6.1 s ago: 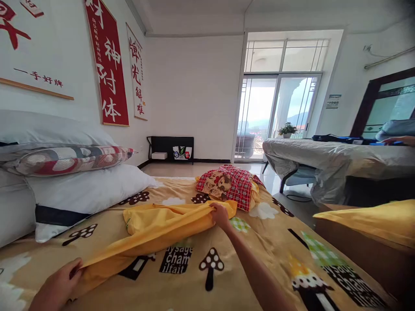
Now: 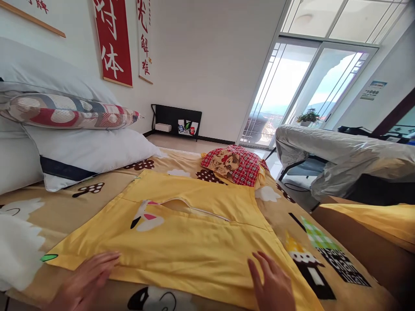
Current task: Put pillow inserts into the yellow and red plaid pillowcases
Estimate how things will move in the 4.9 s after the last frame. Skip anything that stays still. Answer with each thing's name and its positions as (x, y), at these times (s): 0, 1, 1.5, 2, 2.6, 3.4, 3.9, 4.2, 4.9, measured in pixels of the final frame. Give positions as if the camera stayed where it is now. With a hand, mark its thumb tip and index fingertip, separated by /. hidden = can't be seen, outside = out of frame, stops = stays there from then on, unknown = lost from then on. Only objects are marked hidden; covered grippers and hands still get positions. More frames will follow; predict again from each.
yellow pillowcase: (188, 238) (188, 234) (193, 240) (188, 242) (186, 237) (184, 237) (183, 236) (182, 235) (181, 232)
left hand: (102, 279)/(117, 260) (152, 215)/(154, 204) (165, 254)/(174, 235) (163, 285)/(177, 271) (177, 271)/(182, 275) (172, 287)/(179, 292) (183, 265)/(187, 268) (184, 266)/(191, 272) (177, 250)/(184, 233)
right hand: (253, 268)/(252, 255) (193, 231)/(193, 236) (203, 268)/(200, 245) (218, 297)/(209, 284) (195, 269)/(192, 269) (210, 263)/(204, 252) (271, 275)/(266, 273) (265, 261)/(260, 255) (210, 253)/(205, 239)

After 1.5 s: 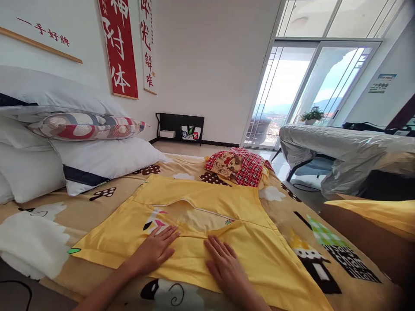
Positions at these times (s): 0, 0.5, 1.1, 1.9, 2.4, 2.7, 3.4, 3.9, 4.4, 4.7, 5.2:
yellow pillowcase: (198, 238) (193, 238) (192, 235) (189, 235) (189, 234) (187, 233) (187, 230) (191, 222) (197, 215) (196, 215) (193, 214)
left hand: (172, 250)/(180, 233) (172, 276)/(183, 264) (183, 265)/(189, 268) (180, 280)/(186, 284) (190, 261)/(193, 264) (190, 260)/(197, 266) (183, 247)/(190, 231) (169, 183)/(168, 181) (163, 178)/(161, 179) (166, 184)/(164, 185) (165, 179)/(165, 181)
right hand: (208, 263)/(205, 242) (222, 288)/(214, 276) (201, 264)/(197, 263) (214, 258)/(209, 248) (275, 271)/(270, 270) (268, 257)/(264, 252) (214, 248)/(209, 236) (225, 204)/(224, 197) (248, 194)/(250, 196) (242, 195)/(243, 198) (237, 189)/(237, 191)

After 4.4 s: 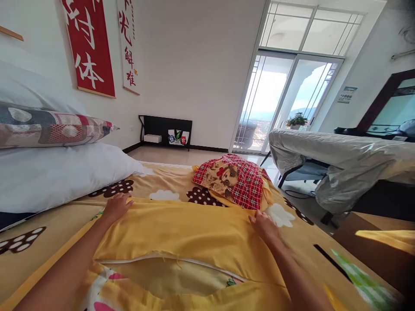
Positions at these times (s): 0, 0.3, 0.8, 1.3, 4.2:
yellow pillowcase: (182, 259) (180, 257) (175, 257) (172, 255) (171, 264)
white pillow insert with navy stripe: (58, 177) (58, 177) (58, 177) (58, 177) (71, 211)
left hand: (132, 202)/(131, 201) (138, 208)/(136, 210) (137, 201)/(137, 203) (152, 210)/(150, 213) (75, 204)/(84, 210)
right hand: (250, 218)/(251, 220) (241, 218)/(242, 222) (235, 211)/(235, 214) (206, 210)/(205, 211) (227, 259)/(220, 244)

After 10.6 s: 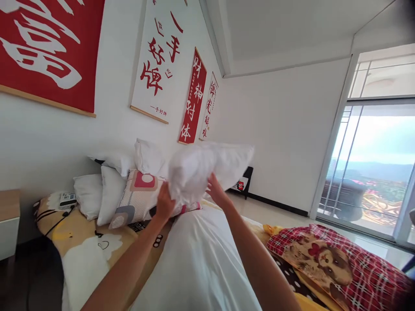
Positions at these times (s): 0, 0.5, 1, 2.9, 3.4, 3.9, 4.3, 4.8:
white pillow insert with navy stripe: (198, 263) (198, 263) (210, 255) hidden hidden hidden hidden hidden
white pillow insert with navy stripe: (204, 168) (143, 180) (154, 191) stops
left hand: (175, 193)/(176, 187) (134, 192)/(124, 201) (135, 202)/(114, 197) unknown
right hand: (196, 184)/(196, 182) (218, 310)/(207, 261) (234, 262)/(223, 251) unknown

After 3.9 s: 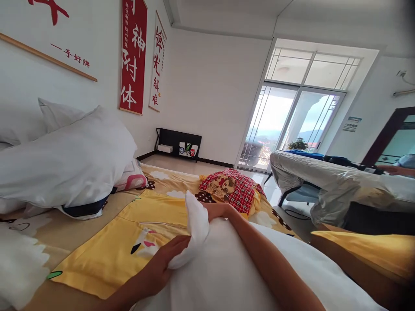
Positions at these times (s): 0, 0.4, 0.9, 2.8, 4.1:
yellow pillowcase: (143, 240) (143, 240) (143, 240) (137, 253) (136, 258)
white pillow insert with navy stripe: (246, 268) (242, 270) (251, 259) hidden (205, 225)
left hand: (178, 268)/(191, 242) (161, 305)/(174, 293) (190, 253)/(202, 265) outside/(193, 305) (164, 210)/(163, 214)
right hand: (194, 224)/(188, 205) (208, 221)/(203, 220) (212, 232)/(208, 236) unknown

